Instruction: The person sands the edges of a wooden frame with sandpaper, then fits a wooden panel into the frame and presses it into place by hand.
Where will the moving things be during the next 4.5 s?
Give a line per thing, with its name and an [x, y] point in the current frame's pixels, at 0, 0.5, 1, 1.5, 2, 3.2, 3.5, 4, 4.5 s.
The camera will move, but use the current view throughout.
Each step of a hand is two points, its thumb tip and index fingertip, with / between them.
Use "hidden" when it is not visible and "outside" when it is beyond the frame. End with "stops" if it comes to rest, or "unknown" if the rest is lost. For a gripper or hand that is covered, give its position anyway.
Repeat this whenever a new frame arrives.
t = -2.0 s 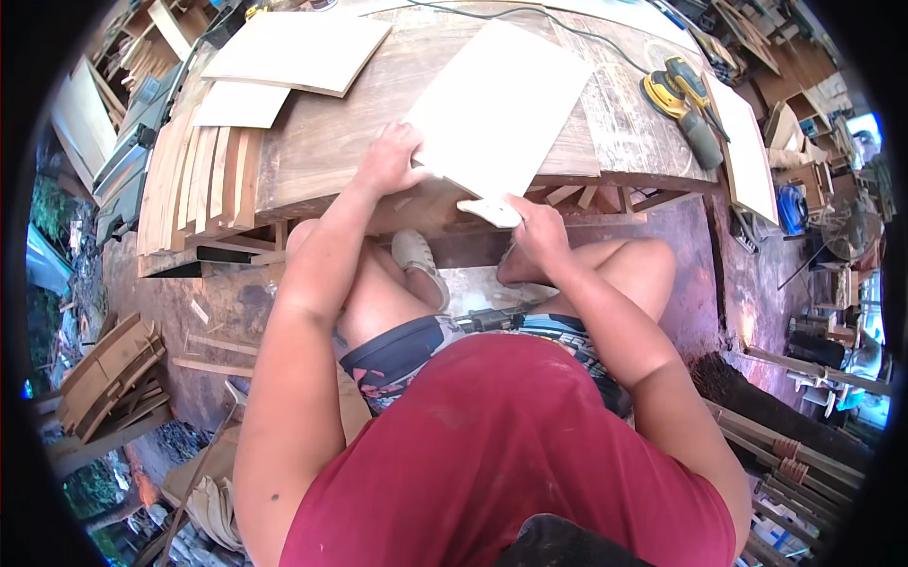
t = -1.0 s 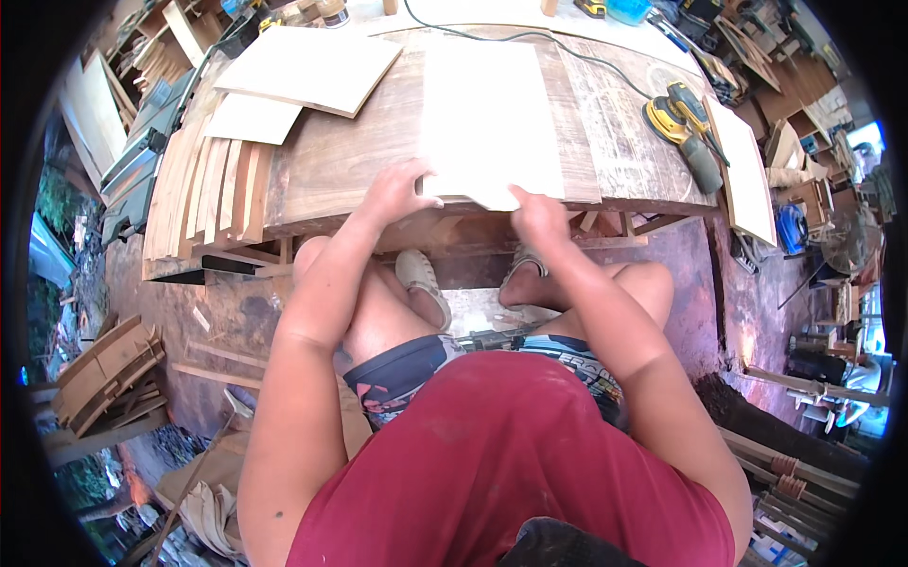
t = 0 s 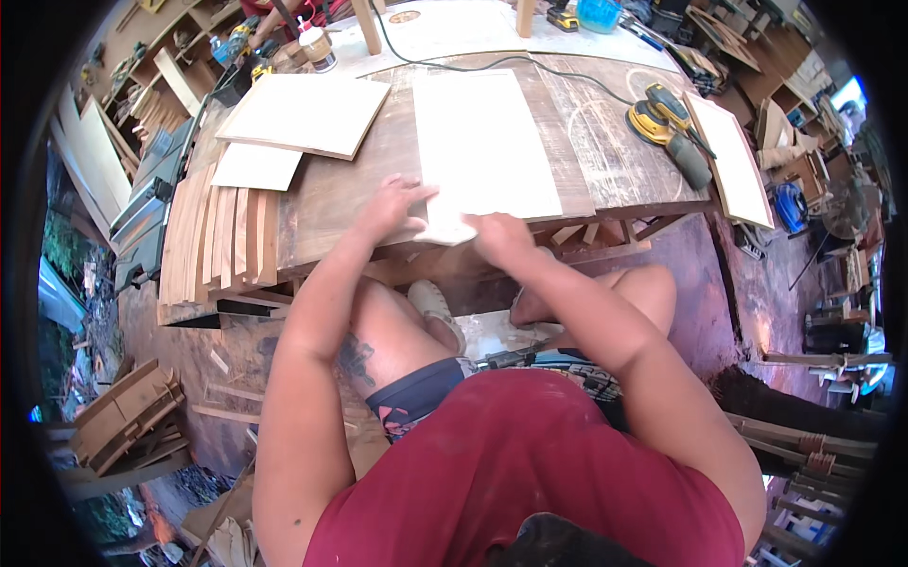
wood-framed plywood panel: [485, 145] [495, 151] [421, 50] [451, 77] [449, 79] [475, 116] [502, 132] [488, 148] [496, 141]
half-round sandpaper piece: [447, 232] [657, 215] [650, 197] [625, 179] [622, 193] [634, 194] [598, 176] [439, 119] [417, 104]
left hand: [423, 225]/[434, 185] [475, 230]/[471, 206] [309, 43]/[299, 50] [347, 8]/[335, 9] [332, 25]/[312, 25] [382, 109]/[350, 85] [445, 133]/[433, 116] [466, 116]/[452, 112] [494, 105]/[469, 86]
right hand: [478, 227]/[463, 219] [635, 217]/[625, 232] [626, 198]/[613, 202] [603, 190]/[593, 185] [609, 210]/[598, 206] [635, 196]/[619, 189] [666, 118]/[649, 68] [507, 130]/[440, 91] [507, 116]/[445, 78]

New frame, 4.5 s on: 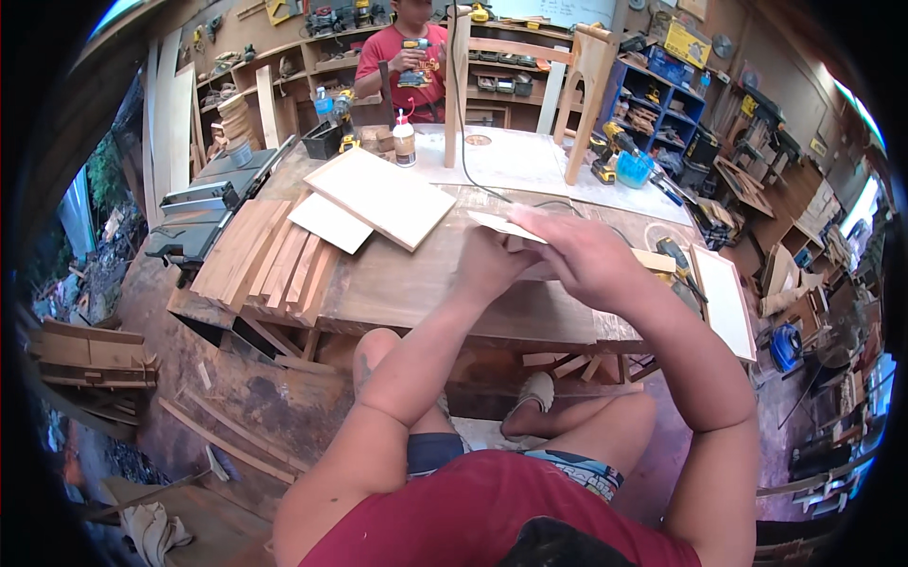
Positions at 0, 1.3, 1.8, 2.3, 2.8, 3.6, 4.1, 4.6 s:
wood-framed plywood panel: [539, 265] [531, 238] [523, 247] [497, 237] [466, 223] [515, 252] [582, 248] [530, 239]
half-round sandpaper piece: [502, 227] [599, 153] [516, 110] [489, 103] [506, 193] [646, 250] [612, 147] [502, 118]
left hand: [544, 240]/[531, 223] [432, 177]/[438, 169] [524, 168]/[503, 122] [501, 159]/[474, 128] [449, 154]/[425, 138] [390, 173]/[398, 187] [467, 233]/[440, 214] [531, 143]/[521, 135]
right hand: [553, 249]/[524, 216] [610, 181]/[608, 150] [527, 141]/[517, 93] [512, 115]/[497, 93] [511, 208]/[503, 176] [637, 260]/[642, 242] [616, 153]/[616, 129] [505, 120]/[502, 110]

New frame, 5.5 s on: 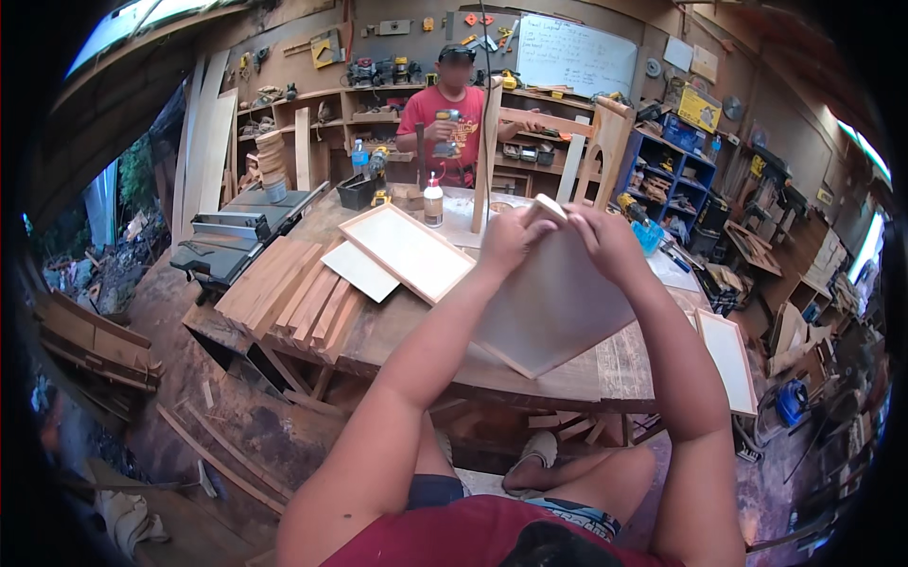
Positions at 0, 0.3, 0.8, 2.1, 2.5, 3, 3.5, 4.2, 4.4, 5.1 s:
wood-framed plywood panel: [550, 298] [536, 294] [513, 300] [535, 283] [531, 288] [505, 292] [496, 291] [594, 298] [597, 300] [574, 295]
half-round sandpaper piece: [563, 218] [607, 264] [576, 245] hidden [521, 190] [559, 262] [581, 308] [658, 226] [628, 221] [591, 230]
left hand: [558, 224]/[543, 220] [501, 221]/[494, 215] [451, 227]/[448, 227] [521, 217]/[504, 209] [521, 219]/[504, 210] [431, 208]/[419, 210] [394, 212]/[391, 217] [451, 271]/[451, 261] [499, 284]/[496, 270] [546, 219]/[536, 216]
right hand: [573, 215]/[567, 204] [616, 271]/[609, 252] [579, 275]/[585, 248] [552, 245]/[551, 215] [540, 221]/[535, 192] [574, 343]/[572, 328] [584, 317]/[586, 300] [650, 231]/[652, 209] [621, 226]/[620, 206] [595, 238]/[581, 221]

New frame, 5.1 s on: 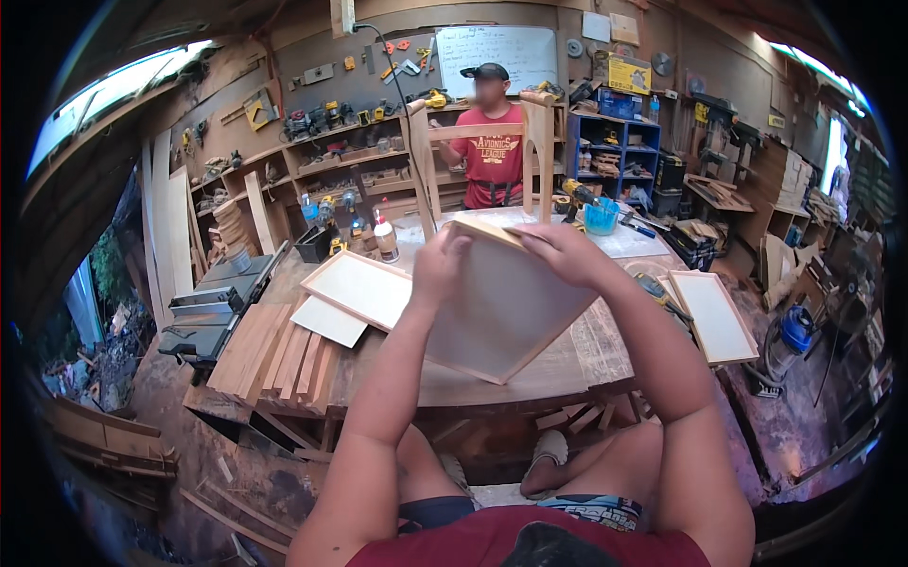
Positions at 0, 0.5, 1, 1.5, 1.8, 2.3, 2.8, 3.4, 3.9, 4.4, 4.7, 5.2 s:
wood-framed plywood panel: [499, 303] [464, 307] [474, 309] [477, 302] [477, 283] [624, 288] [723, 303] [721, 310] stops
half-round sandpaper piece: [516, 231] [567, 324] hidden hidden hidden [517, 353] stops
left hand: [469, 233]/[465, 231] [403, 241]/[405, 245] [413, 243]/[416, 243] [428, 289]/[429, 289] [418, 284]/[429, 289] [566, 313]/[571, 316] [426, 351]/[430, 351] [349, 468]/[352, 475] [439, 499]/[438, 502] stops
right hand: [521, 238]/[506, 225] [570, 321]/[565, 314] [521, 335]/[514, 327] [514, 357]/[515, 355] [552, 355]/[550, 350] [663, 348]/[654, 341] [740, 323]/[734, 325] [748, 335]/[751, 352] [491, 395]/[490, 374] [439, 401]/[438, 368] [418, 367]/[425, 332] [410, 356]/[410, 324]

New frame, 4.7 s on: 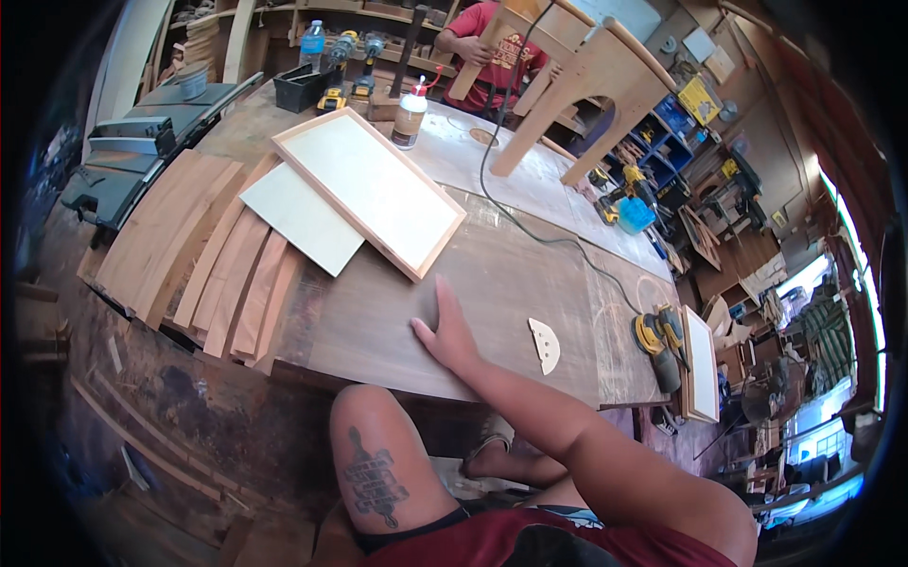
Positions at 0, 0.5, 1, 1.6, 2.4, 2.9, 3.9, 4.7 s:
wood-framed plywood panel: [369, 190] [369, 190] [369, 190] [369, 190] [460, 251] [503, 311] [543, 293] [532, 293]
thin pale plywood sheet: [301, 218] [301, 218] [301, 218] [301, 218] [301, 218] [301, 218] [417, 261] [157, 209]
left hand: [367, 459]/[364, 461] [366, 458]/[364, 461] [364, 457]/[362, 459] [349, 458]/[348, 459] [367, 335]/[360, 311] [471, 306]/[461, 295] [365, 273]/[359, 268] [133, 243]/[143, 242]
right hand: [414, 320]/[440, 276] [405, 300]/[421, 257] [405, 300]/[419, 258] [403, 292]/[416, 253] [474, 327]/[488, 320] [500, 401]/[518, 373] [558, 366]/[561, 340] [556, 367]/[558, 342]

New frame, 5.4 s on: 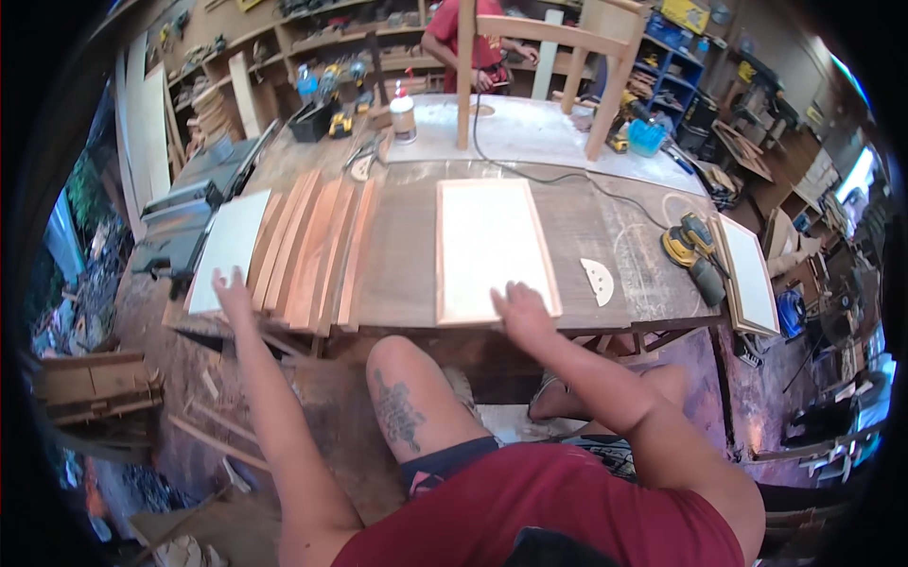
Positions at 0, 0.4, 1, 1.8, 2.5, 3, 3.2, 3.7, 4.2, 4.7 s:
half-round sandpaper piece: [599, 281] [597, 275] [593, 274] [525, 188] [524, 197] [528, 192] [525, 196] [519, 190] [522, 199] [548, 272]
wood-framed plywood panel: [494, 249] [489, 259] [496, 269] stops
left hand: [240, 263]/[223, 264] [460, 263]/[444, 236] [479, 285]/[461, 260] unknown
right hand: [503, 316]/[496, 289] [583, 285]/[600, 270] [594, 278]/[598, 271] [499, 213]/[520, 190] [503, 236]/[521, 210] [522, 208]/[525, 189] [524, 215]/[520, 196] [513, 206]/[518, 189] [514, 222]/[519, 204] [538, 289]/[543, 264]

